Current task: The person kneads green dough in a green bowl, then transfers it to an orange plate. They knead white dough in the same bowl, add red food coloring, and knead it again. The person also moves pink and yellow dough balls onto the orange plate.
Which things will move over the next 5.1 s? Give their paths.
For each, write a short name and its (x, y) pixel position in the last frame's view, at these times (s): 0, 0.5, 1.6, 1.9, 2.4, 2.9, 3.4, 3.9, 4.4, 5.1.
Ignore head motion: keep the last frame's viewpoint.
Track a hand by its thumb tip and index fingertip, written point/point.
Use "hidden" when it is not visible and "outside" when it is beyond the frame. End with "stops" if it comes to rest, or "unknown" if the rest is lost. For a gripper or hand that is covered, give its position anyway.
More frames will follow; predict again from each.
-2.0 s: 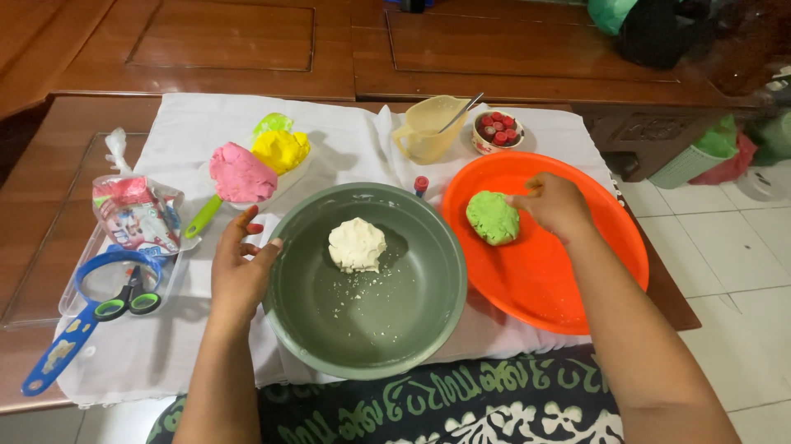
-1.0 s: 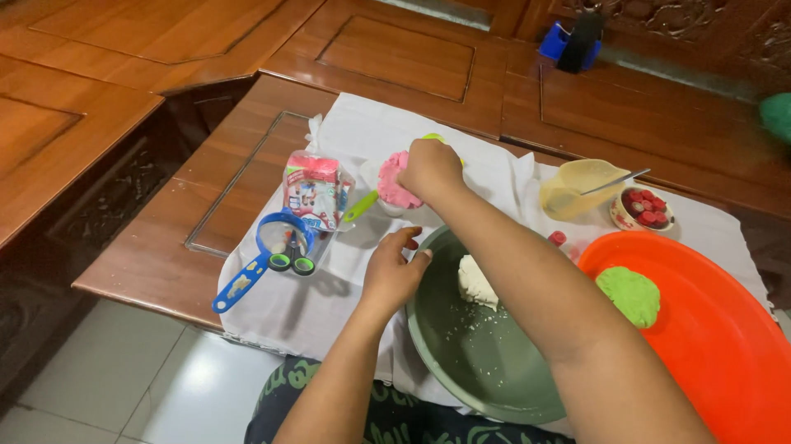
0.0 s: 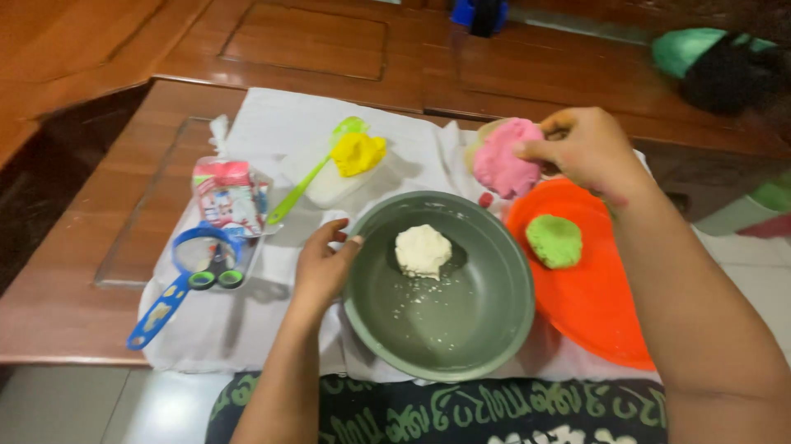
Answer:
pink dough ball: (508, 157) (632, 241) (612, 228) stops
yellow dough ball: (357, 153) (357, 153) (357, 153) (357, 153) (348, 158) (354, 161) (357, 148) (638, 243) (658, 289) (654, 283)
left hand: (358, 241)/(347, 224) (353, 238)/(340, 223) (352, 240)/(344, 226) (354, 243)/(343, 228) (353, 245)/(346, 230) (354, 242)/(346, 230) (354, 241)/(347, 228) (354, 247)/(345, 235) (351, 240)/(341, 229) (322, 225)/(310, 197)
right hand: (522, 152)/(533, 137) (639, 236)/(660, 243) (614, 191)/(641, 191) (428, 147)/(439, 135) (352, 168)/(339, 134) (357, 179)/(348, 148) (356, 156)/(346, 129) (631, 243)/(648, 220) (654, 282)/(677, 277) (407, 175)/(388, 170)

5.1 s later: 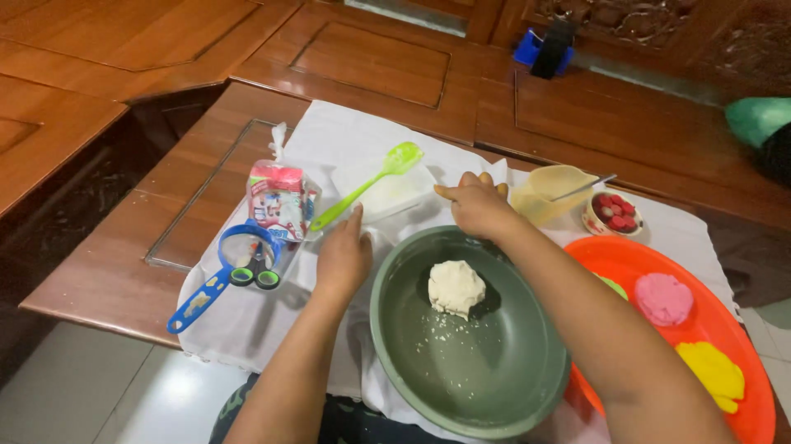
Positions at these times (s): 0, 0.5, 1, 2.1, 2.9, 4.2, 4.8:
left hand: (366, 237)/(359, 208) (371, 226)/(372, 216) (370, 225)/(371, 218) (371, 228)/(373, 221) (375, 234)/(372, 215) (367, 242)/(363, 231) (371, 251)/(367, 239)
right hand: (456, 203)/(437, 194) (442, 196)/(422, 192) (423, 192)/(400, 189) (431, 191)/(413, 193) (381, 149)/(376, 165) (247, 249)/(247, 238) (298, 252)/(311, 239)

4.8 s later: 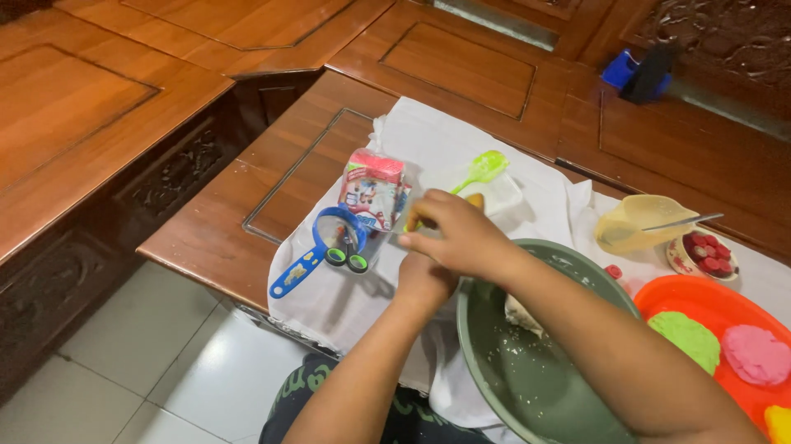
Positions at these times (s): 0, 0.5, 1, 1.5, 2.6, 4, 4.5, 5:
white dough ball: (522, 314) (522, 314) (548, 334) (523, 376) (535, 376) (527, 408) (530, 347) (520, 383)
gray-green mixing bowl: (554, 344) (554, 344) (564, 357) (568, 359) (569, 352) (562, 351) (566, 354) (559, 351)
left hand: (456, 252)/(450, 240) (471, 251)/(465, 259) (487, 299)/(495, 276) (500, 286)/(499, 273) (494, 288)/(496, 276) (489, 283)/(490, 269) (495, 284)/(495, 270) (484, 297)/(485, 279)
right hand: (400, 242)/(411, 231) (561, 306)/(563, 285) (548, 347)/(554, 309) (515, 372)/(502, 361) (521, 347)/(520, 334) (519, 398)/(502, 381) (489, 391)/(506, 389) (497, 356)/(501, 341)

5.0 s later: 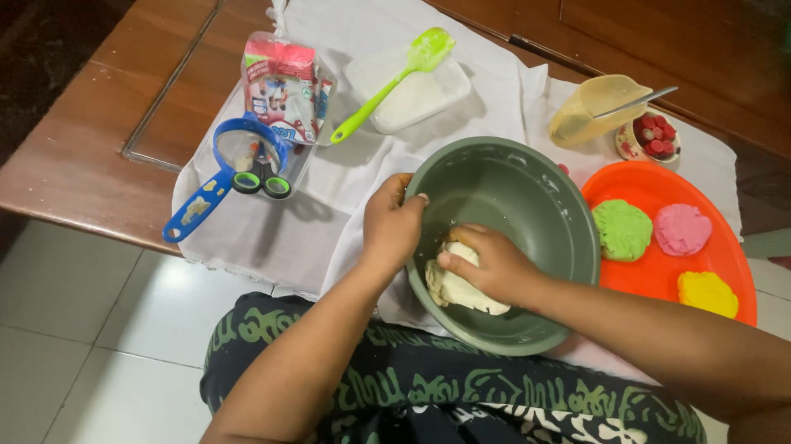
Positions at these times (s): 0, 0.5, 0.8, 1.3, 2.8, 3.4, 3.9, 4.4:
white dough ball: (465, 280) (460, 299) (448, 286) (461, 308) (453, 307) (459, 309) (457, 306) (467, 287)
left hand: (424, 199)/(426, 178) (419, 197)/(427, 181) (427, 194)/(430, 172) (422, 201)/(422, 176) (425, 202)/(429, 175) (408, 202)/(413, 174) (421, 195)/(423, 170) (422, 202)/(420, 180)
right hand: (440, 258)/(445, 243) (412, 248)/(408, 256) (417, 228)/(414, 248) (454, 317)/(440, 293) (420, 253)/(415, 270) (451, 306)/(434, 294) (419, 296)/(436, 289) (443, 257)/(449, 250)

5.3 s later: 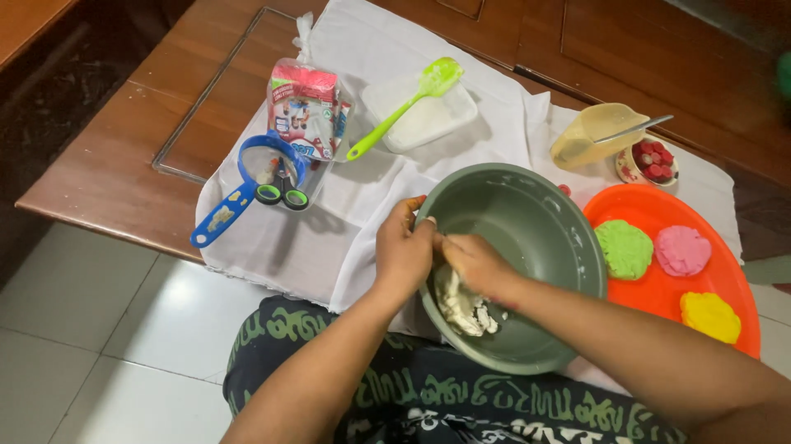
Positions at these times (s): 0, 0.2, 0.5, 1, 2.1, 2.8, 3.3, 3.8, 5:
white dough ball: (463, 303) (478, 310) (474, 311) (469, 314) (456, 307) (461, 311) (465, 315) (485, 219) (449, 261)
gray-green mixing bowl: (510, 268) (503, 263) (501, 264) (513, 262) (505, 268) (495, 261) (515, 276) (516, 221) (500, 229)
left hand: (431, 222)/(430, 199) (422, 220)/(419, 199) (424, 221)/(420, 200) (437, 233)/(428, 205) (423, 224)/(420, 204) (422, 222)/(417, 203) (433, 236)/(439, 196) (430, 232)/(441, 185) (410, 225)/(420, 181)
right hand: (444, 243)/(439, 258) (460, 285)/(452, 267) (446, 318)/(459, 317) (432, 265)/(441, 272) (426, 243)/(423, 263) (426, 310)/(428, 301) (435, 270)/(448, 273) (512, 191)/(495, 189) (440, 246)/(441, 230)

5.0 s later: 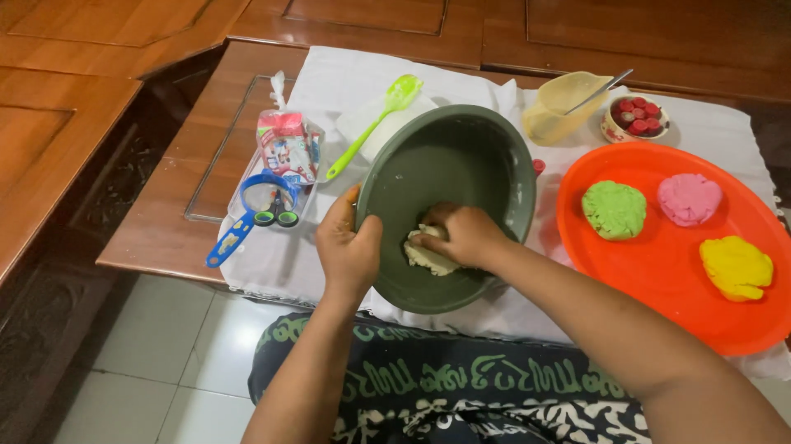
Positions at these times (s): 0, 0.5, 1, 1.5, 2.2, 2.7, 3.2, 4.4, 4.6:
white dough ball: (430, 250) (428, 247) (425, 243) (438, 264) (428, 257) (427, 262) (425, 268) (426, 263) (430, 255)
gray-green mixing bowl: (446, 208) (446, 203) (456, 197) (465, 206) (458, 204) (454, 202) (457, 203) (450, 204) (445, 206)
left hand: (368, 220)/(367, 181) (365, 218)/(363, 182) (371, 219)/(362, 193) (380, 202)/(375, 176) (378, 220)/(367, 190) (378, 215)/(370, 182) stops
right hand: (416, 238)/(421, 225) (392, 257)/(394, 264) (403, 207)/(417, 220) (414, 273)/(434, 263) (413, 228)/(418, 236) (400, 248)/(405, 256) (390, 227)/(410, 247) (388, 244)/(399, 239) (438, 251)/(434, 223)

